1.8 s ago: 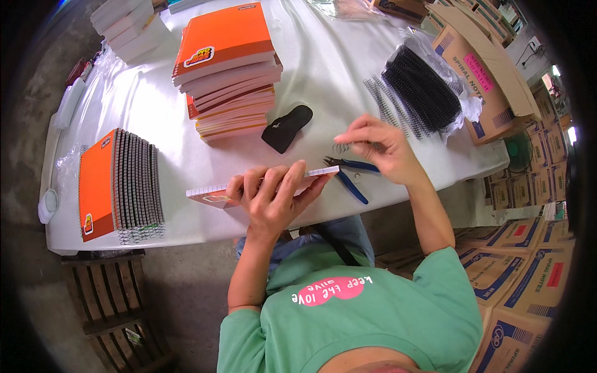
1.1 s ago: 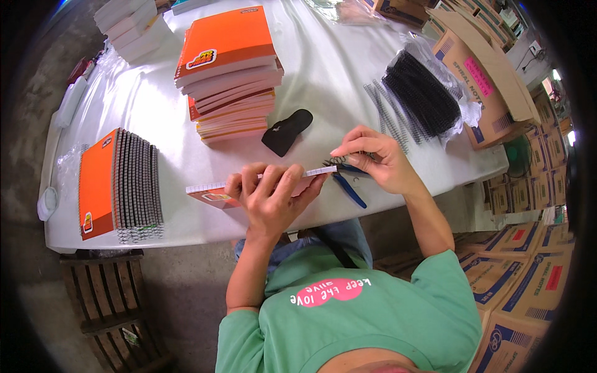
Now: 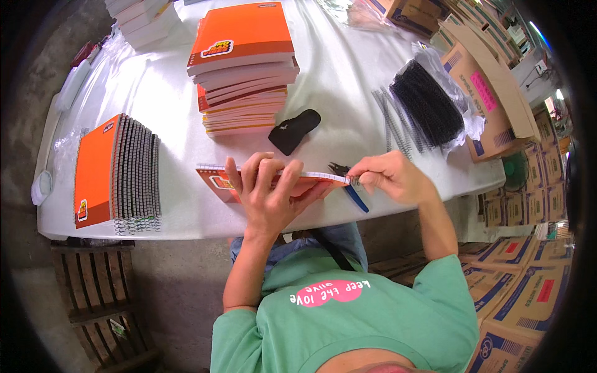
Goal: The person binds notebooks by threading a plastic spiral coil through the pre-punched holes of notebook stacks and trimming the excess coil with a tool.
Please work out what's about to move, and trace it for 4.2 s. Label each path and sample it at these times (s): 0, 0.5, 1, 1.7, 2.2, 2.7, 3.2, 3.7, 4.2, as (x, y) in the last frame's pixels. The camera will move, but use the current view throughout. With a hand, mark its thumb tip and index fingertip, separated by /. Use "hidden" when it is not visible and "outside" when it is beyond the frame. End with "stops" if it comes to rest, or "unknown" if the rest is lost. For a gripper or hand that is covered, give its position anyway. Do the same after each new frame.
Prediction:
orange notebook: (271, 184) (260, 182) (261, 181) (264, 190) (264, 192) (268, 186) (271, 182) (283, 186) (283, 186)
black spiral coil: (373, 181) (378, 166) (367, 174) (369, 187) (365, 203) (364, 187) (360, 171) (355, 174) (353, 178)
black rubber pad: (294, 131) (294, 131) (294, 131) (353, 166) (384, 194) (371, 137) (325, 144) (356, 156) (341, 160)
left hand: (324, 181)/(298, 172) (313, 172)/(287, 175) (312, 177)/(286, 177) (327, 190)/(291, 195) (328, 196)/(291, 188) (306, 192)/(259, 164) (286, 174)/(246, 173) (294, 185)/(260, 184) (292, 183)/(259, 184)
right hand: (358, 182)/(351, 177) (336, 178)/(333, 164) (335, 163)/(330, 149) (357, 171)/(342, 164) (345, 183)/(334, 184) (347, 156)/(338, 133) (326, 159)/(310, 151) (345, 170)/(332, 159) (324, 168)/(313, 163)

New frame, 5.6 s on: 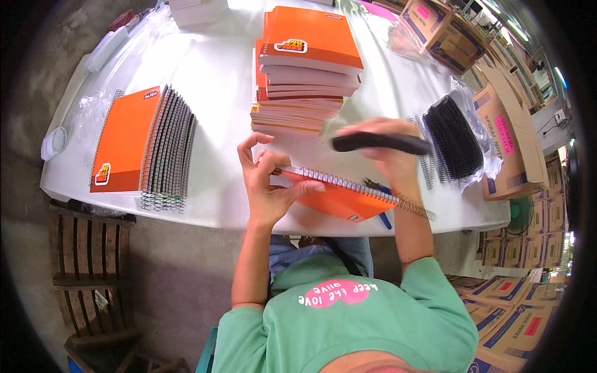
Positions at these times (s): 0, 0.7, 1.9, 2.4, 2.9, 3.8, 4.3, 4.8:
orange notebook: (336, 197) (334, 183) (340, 179) (342, 197) (361, 179) (341, 201) (346, 212) (349, 200)
black spiral coil: (366, 190) (368, 160) (369, 156) (365, 175) (377, 160) (365, 202) (370, 211) (366, 188)
black rubber pad: (381, 143) (395, 162) (394, 156) (394, 156) (394, 156) (394, 156) (384, 138) (335, 157)
blue-handled cutting pliers: (382, 200) (382, 200) (442, 204) (368, 210) (366, 216) (352, 151) (342, 160) (342, 160)
left hand: (322, 186)/(290, 170) (321, 176)/(301, 169) (323, 183)/(308, 171) (328, 190)/(314, 180) (327, 188)/(324, 179) (330, 206)/(293, 163) (333, 202)/(302, 164) (324, 185)/(278, 157)
right hand: (362, 156)/(359, 135) (390, 178)/(397, 160) (420, 201)/(439, 182) (362, 223)/(356, 193) (361, 229)/(355, 195) (348, 162)/(349, 139) (392, 161)/(385, 137) (338, 166)/(325, 158)

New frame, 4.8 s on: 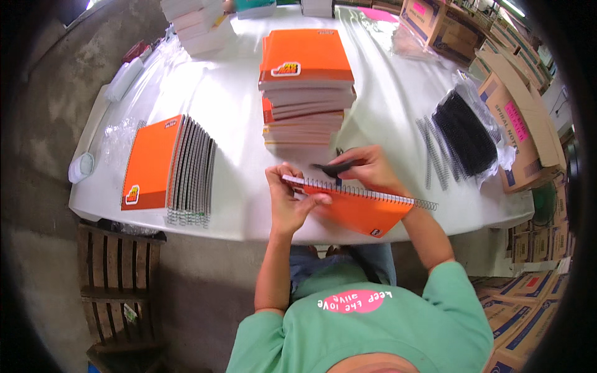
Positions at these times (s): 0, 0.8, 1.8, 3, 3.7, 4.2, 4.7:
orange notebook: (354, 207) (330, 215) (337, 173) (320, 172) (163, 255) (156, 170) (160, 164)
black spiral coil: (369, 194) (333, 200) (343, 170) (311, 148) (174, 210) (189, 165) (195, 165)
black rubber pad: (338, 168) (405, 144) stops
blue-handled cutting pliers: (341, 169) (341, 169) (413, 195) (378, 212) (383, 203) (386, 197) (386, 197)
left hand: (329, 195)/(285, 174) (268, 190)/(270, 194) (328, 193)/(289, 171) (271, 195)/(245, 185) (127, 231)/(93, 223) (118, 199)/(123, 188) (121, 201)/(129, 188)
right hand: (341, 176)/(327, 170) (381, 153)/(383, 127) (397, 203)/(405, 169) (372, 226)/(374, 197) (198, 236)/(134, 179) (170, 136)/(185, 108) (181, 111)/(182, 110)

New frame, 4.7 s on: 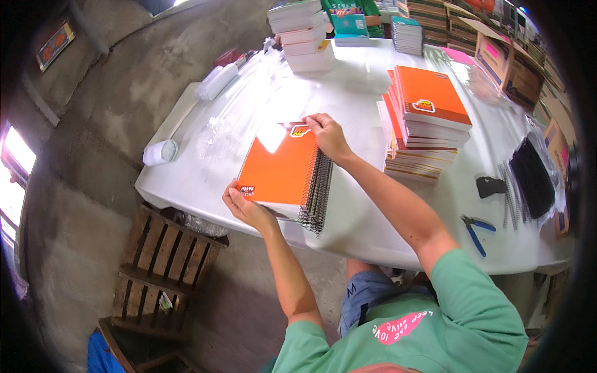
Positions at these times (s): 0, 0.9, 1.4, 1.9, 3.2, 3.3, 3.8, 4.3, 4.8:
orange notebook: (432, 95) (466, 102) (406, 217) (416, 220) (422, 223) stops
black spiral coil: hidden hidden hidden hidden (502, 216) (501, 217) (493, 227) (491, 225) (490, 220)
left hand: (226, 192)/(236, 182) (422, 196)/(402, 173) (392, 223)/(380, 210) (447, 217)/(441, 200) (466, 233)/(457, 214) (467, 232)/(457, 214) (471, 227)/(460, 207) (465, 230)/(457, 206) (458, 229)/(456, 212)
right hand: (308, 120)/(305, 120) (478, 121)/(482, 110) (433, 235)/(437, 211) (433, 241)/(435, 222) (492, 216)/(489, 209) (491, 217)/(488, 210) (483, 227)/(479, 223) (486, 229)/(483, 217) (495, 194)/(489, 181)

